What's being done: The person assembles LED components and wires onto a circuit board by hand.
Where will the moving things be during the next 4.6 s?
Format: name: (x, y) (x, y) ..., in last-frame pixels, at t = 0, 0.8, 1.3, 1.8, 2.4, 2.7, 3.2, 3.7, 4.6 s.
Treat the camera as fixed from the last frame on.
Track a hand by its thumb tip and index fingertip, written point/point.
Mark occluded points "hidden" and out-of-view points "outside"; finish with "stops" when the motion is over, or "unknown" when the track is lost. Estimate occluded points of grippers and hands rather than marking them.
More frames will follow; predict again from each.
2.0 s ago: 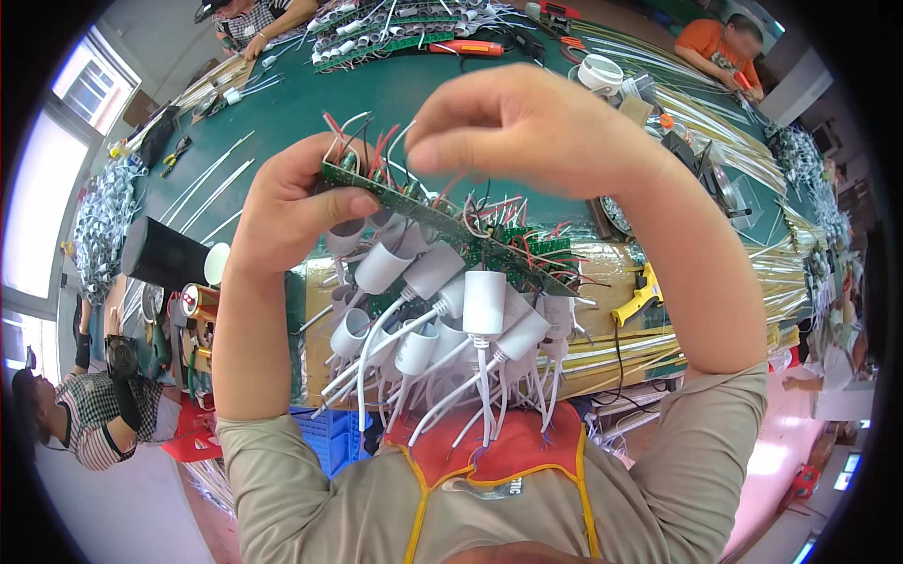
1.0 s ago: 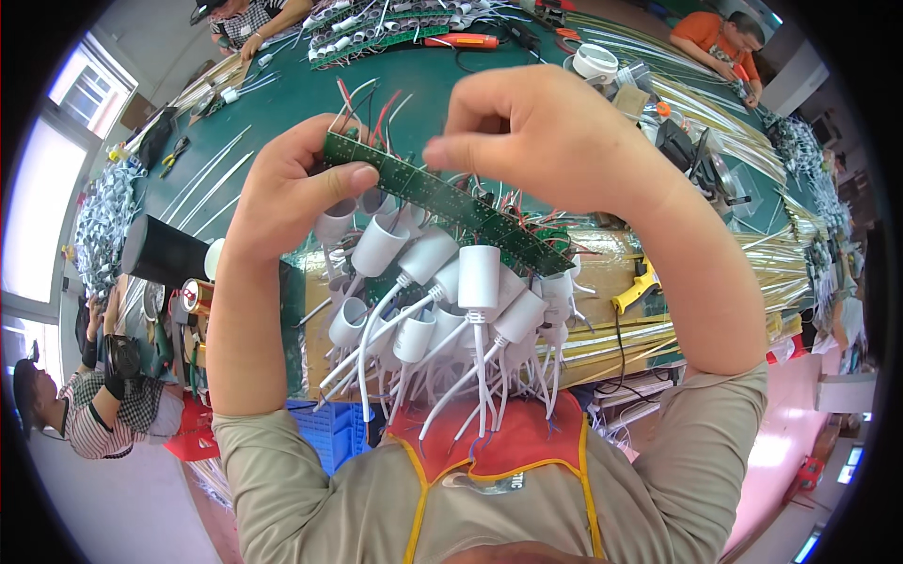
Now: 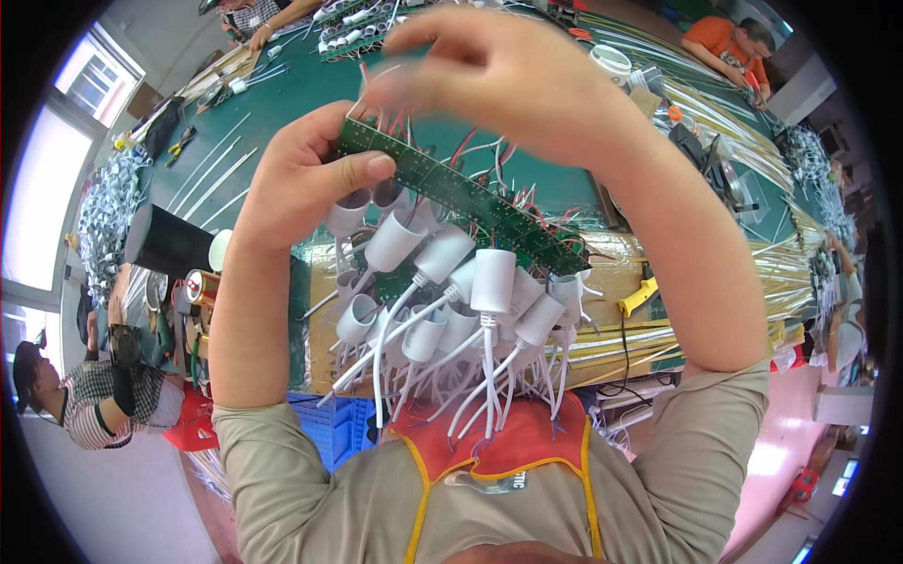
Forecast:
green circuit board strip with white sockets: (463, 197) (448, 202) (454, 214) (451, 223) (457, 256) (456, 244) (453, 206) (457, 201) (460, 192)
left hand: (389, 163)/(385, 143) (363, 174)/(355, 146) (373, 202)/(358, 157) (373, 215)/(356, 169) (352, 253)/(373, 214) (365, 235)/(369, 203) (373, 194)/(362, 158) (376, 188)/(362, 154) (371, 183)/(355, 153)
right hand: (398, 109)/(414, 76) (517, 249)/(528, 207) (529, 229)/(527, 215) (543, 219)/(558, 212) (478, 225)/(450, 228) (479, 218)/(478, 211) (575, 140)/(549, 133) (534, 196)/(547, 179) (551, 216)/(532, 186)

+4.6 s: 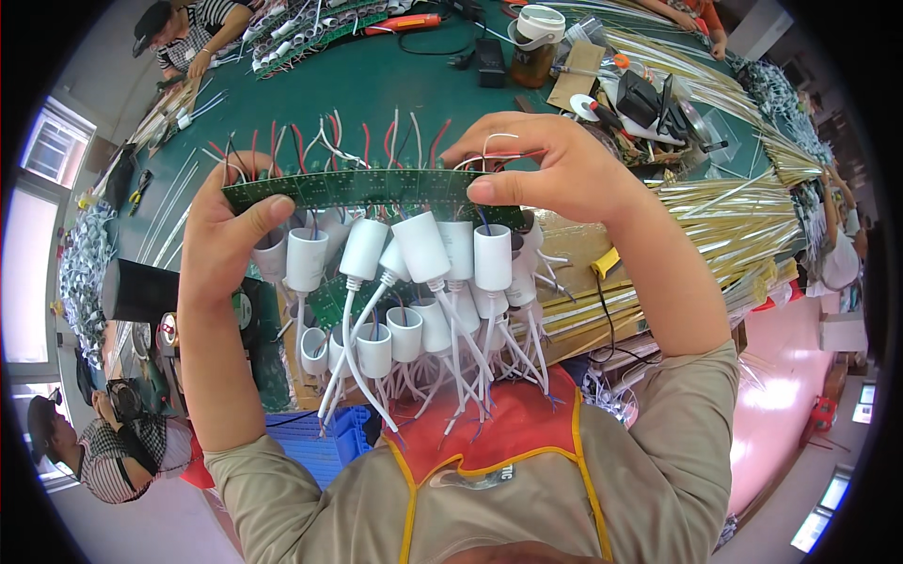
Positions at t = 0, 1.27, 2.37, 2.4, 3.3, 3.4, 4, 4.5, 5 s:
green circuit board strip with white sockets: (378, 189) (384, 193) (375, 183) (375, 183) (368, 187) (373, 185) (366, 178) (358, 173) (353, 163)
left hand: (289, 200)/(274, 173) (300, 200)/(285, 175) (300, 199)/(287, 176) (304, 200)/(291, 177) (305, 205)/(293, 183) (302, 200)/(295, 178) (291, 202)/(285, 179) (278, 179)/(276, 168) (272, 176)/(276, 168)
right hand: (477, 193)/(454, 164) (458, 176)/(472, 171) (471, 65)/(445, 97) (499, 42)/(464, 72) outside (508, 71)/(482, 52) (458, 162)/(448, 147) (446, 150)/(469, 143) (439, 130)/(454, 129)

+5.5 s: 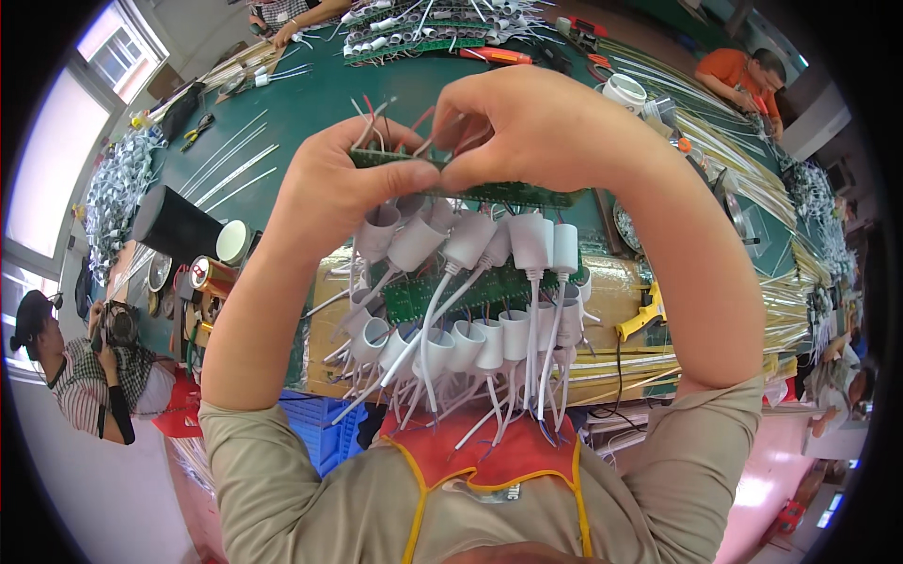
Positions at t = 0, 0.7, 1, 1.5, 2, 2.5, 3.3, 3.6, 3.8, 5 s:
green circuit board strip with white sockets: (466, 188) (476, 190) (471, 202) (482, 204) (490, 202) (492, 206) (502, 194) (505, 203) (504, 211) (521, 207)
small bunch of circuit boards with white sockets: hidden hidden (379, 178) (386, 183) (398, 170) (404, 176) (405, 166) (409, 170) (408, 181) (467, 137)
left hand: (425, 171)/(409, 151) (393, 191)/(387, 171) (387, 202)/(403, 181) (421, 200)/(397, 177) (444, 197)/(424, 169) (426, 203)/(429, 176) (442, 194)/(435, 163) (443, 201)/(436, 168) (435, 216)/(437, 180) (489, 102)/(481, 104)
right hand: (458, 180)/(455, 127) (443, 184)/(437, 155) (436, 194)/(420, 172) (455, 193)/(445, 163) (458, 190)/(454, 159) (466, 202)/(452, 171) (482, 190)/(472, 139) (492, 197)/(487, 163) (489, 210)/(478, 180) (505, 188)/(501, 153)

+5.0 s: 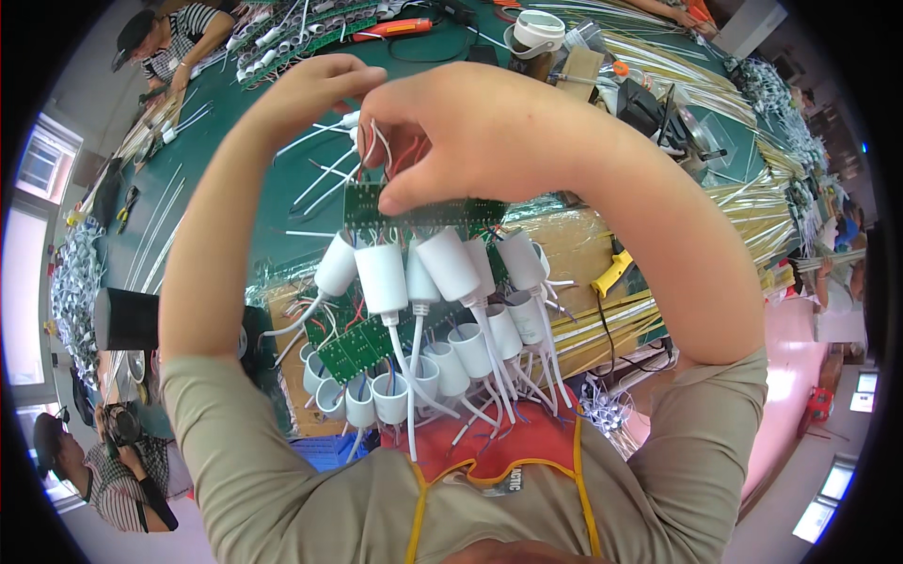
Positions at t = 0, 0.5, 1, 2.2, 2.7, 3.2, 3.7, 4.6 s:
green circuit board strip with white sockets: (423, 216) (390, 221) (403, 234) (374, 190) (373, 212) (360, 187) (347, 209) (321, 196)
left hand: (370, 92)/(367, 94) (351, 238)/(335, 218) (322, 221)/(347, 215) (360, 209)/(342, 190) (357, 235)/(339, 202) (369, 209)/(350, 179) (352, 238)/(342, 195) (308, 218)/(313, 167)
right hand: (396, 203)/(381, 158) (399, 229)/(382, 184) (395, 235)/(383, 198) (415, 187)/(400, 144) (387, 214)/(375, 193) (381, 198)/(378, 173) (378, 195)/(375, 200) (335, 194)/(336, 197)

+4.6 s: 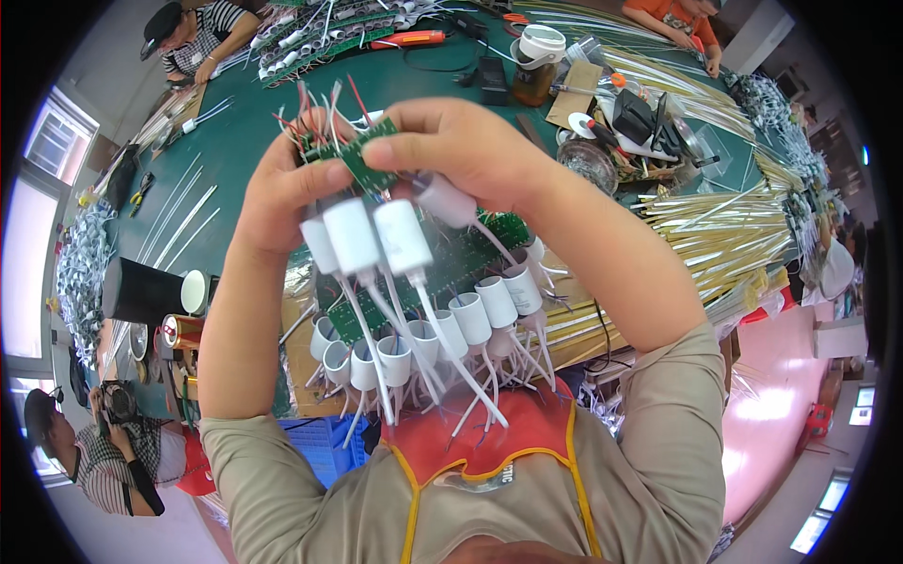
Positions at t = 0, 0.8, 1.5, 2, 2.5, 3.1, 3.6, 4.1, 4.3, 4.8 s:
green circuit board strip with white sockets: (356, 158) (348, 147) (244, 55) (340, 90) (372, 121) stops
green circuit board strip with white sockets: (426, 275) (426, 275) (426, 275) (426, 275) (414, 295) (414, 289) (436, 279) (438, 237) (438, 245) (444, 253)
left hand: (343, 173)/(349, 137) (358, 156)/(360, 123) (210, 52)/(240, 29) (342, 94)/(338, 71) (364, 98)/(340, 78) (367, 331)/(345, 297) (363, 279)/(355, 248) (364, 254)/(363, 229) (363, 255)/(363, 235) (359, 265)/(363, 237)
right hand: (373, 149)/(368, 161) (355, 109)/(367, 126) outside/(414, 37) (511, 198)/(513, 185) (473, 295)/(452, 250) (465, 257)/(461, 215) (391, 297)/(412, 241) (377, 130)/(426, 130) (435, 199)/(408, 127) (458, 90)/(462, 85)

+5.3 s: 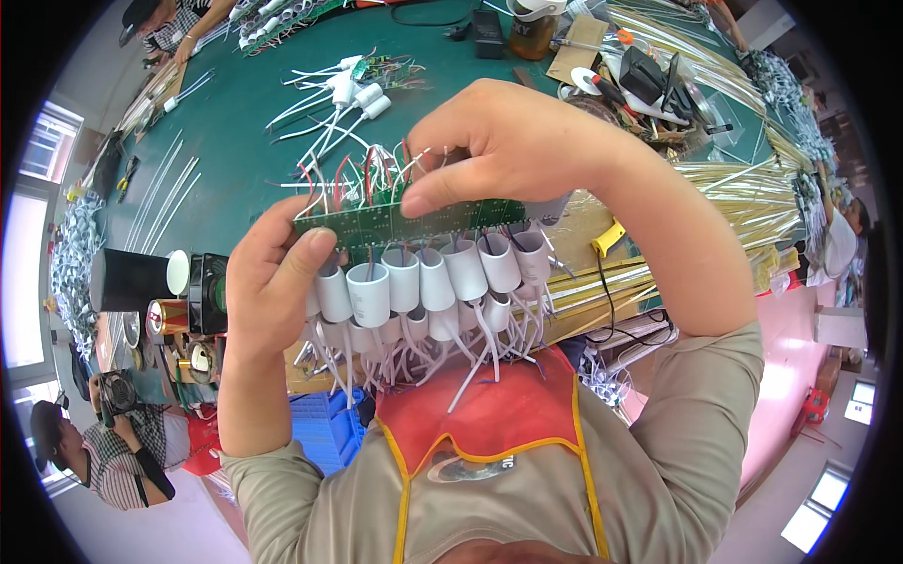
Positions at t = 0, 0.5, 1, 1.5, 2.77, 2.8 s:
green circuit board strip with white sockets: (416, 221) (431, 229) (428, 225) (431, 231) (436, 222) (439, 224)
left hand: (325, 231)/(328, 200) (317, 246)/(317, 210) (316, 245)/(315, 207) (324, 240)/(326, 209) (346, 241)/(345, 213) (346, 241)/(346, 213)
right hand: (422, 217)/(424, 179) (542, 120)/(519, 121) (524, 220)/(503, 196) (514, 189)/(511, 182) (342, 231)/(333, 170) (352, 220)/(336, 163)

